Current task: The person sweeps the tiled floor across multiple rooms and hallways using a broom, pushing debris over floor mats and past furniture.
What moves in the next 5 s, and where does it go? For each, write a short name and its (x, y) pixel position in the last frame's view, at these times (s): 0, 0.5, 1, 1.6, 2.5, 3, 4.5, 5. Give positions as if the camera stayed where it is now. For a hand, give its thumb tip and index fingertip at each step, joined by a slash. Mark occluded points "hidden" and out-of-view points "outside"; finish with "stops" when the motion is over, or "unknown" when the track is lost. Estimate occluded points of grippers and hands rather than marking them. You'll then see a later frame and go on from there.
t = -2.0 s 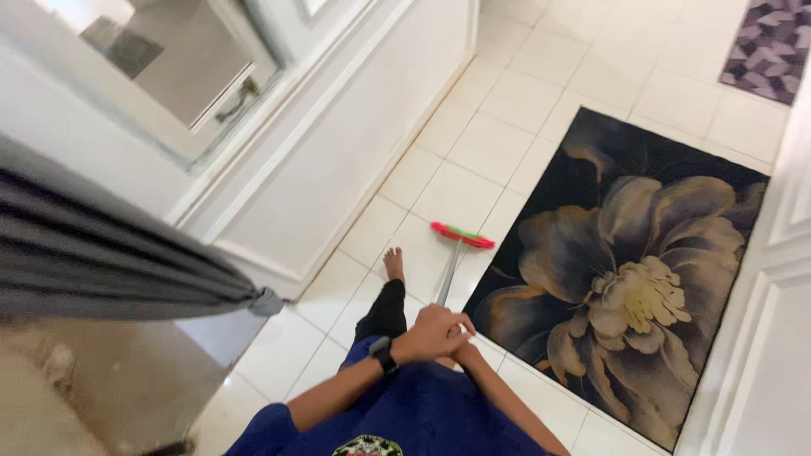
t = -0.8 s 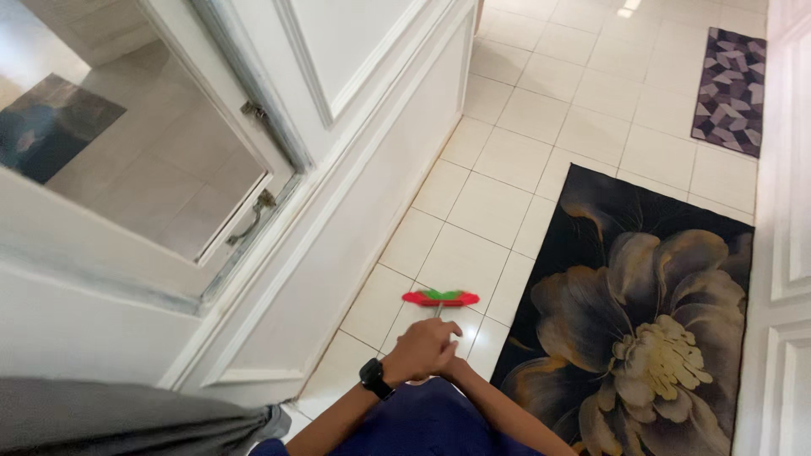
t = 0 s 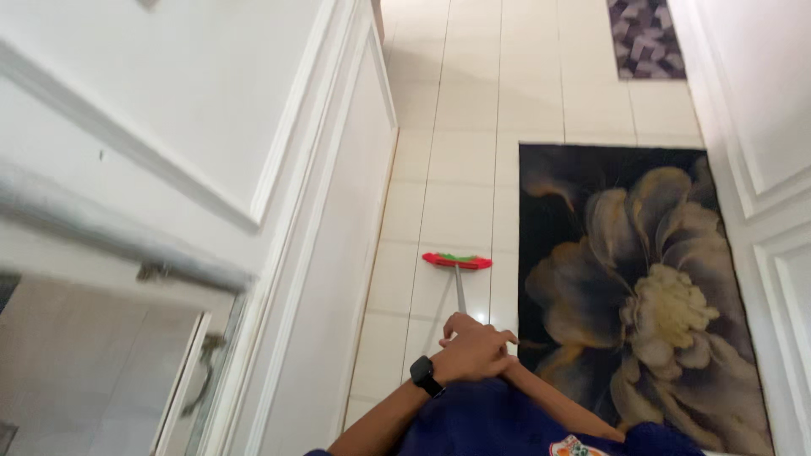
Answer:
red and green broom with grey handle: (459, 285) (460, 214) (458, 143) (442, 59) (429, 11) (443, 15) outside outside
left hand: (512, 361)/(513, 344) (499, 246)/(502, 243) (497, 185)/(500, 179) (465, 88)/(467, 83) (456, 31)/(462, 25) (463, 31)/(473, 25) outside outside
right hand: (450, 349)/(449, 338) (452, 265)/(452, 262) (455, 216)/(448, 209) (433, 119)/(429, 111) (423, 92)/(418, 85) (436, 58)/(430, 51) outside outside

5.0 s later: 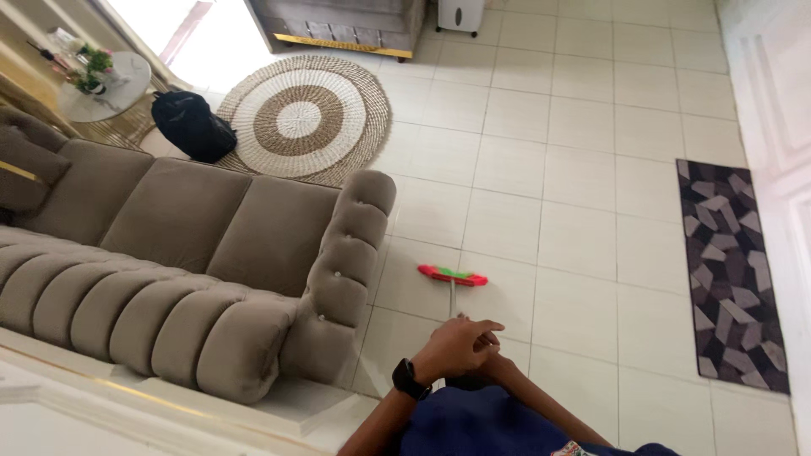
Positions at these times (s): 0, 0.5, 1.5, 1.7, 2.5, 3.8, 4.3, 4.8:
red and green broom with grey handle: (452, 295) (460, 181) (438, 73) (436, 63) (432, 54) outside outside outside
left hand: (492, 350)/(502, 331) (487, 228)/(492, 222) (457, 106)/(458, 105) (451, 96)/(455, 94) (449, 47)/(452, 48) outside outside outside
right hand: (445, 364)/(438, 339) (441, 250)/(437, 234) (426, 128)/(421, 115) (425, 127)/(422, 115) (427, 113)/(422, 98) (454, 7)/outside outside outside

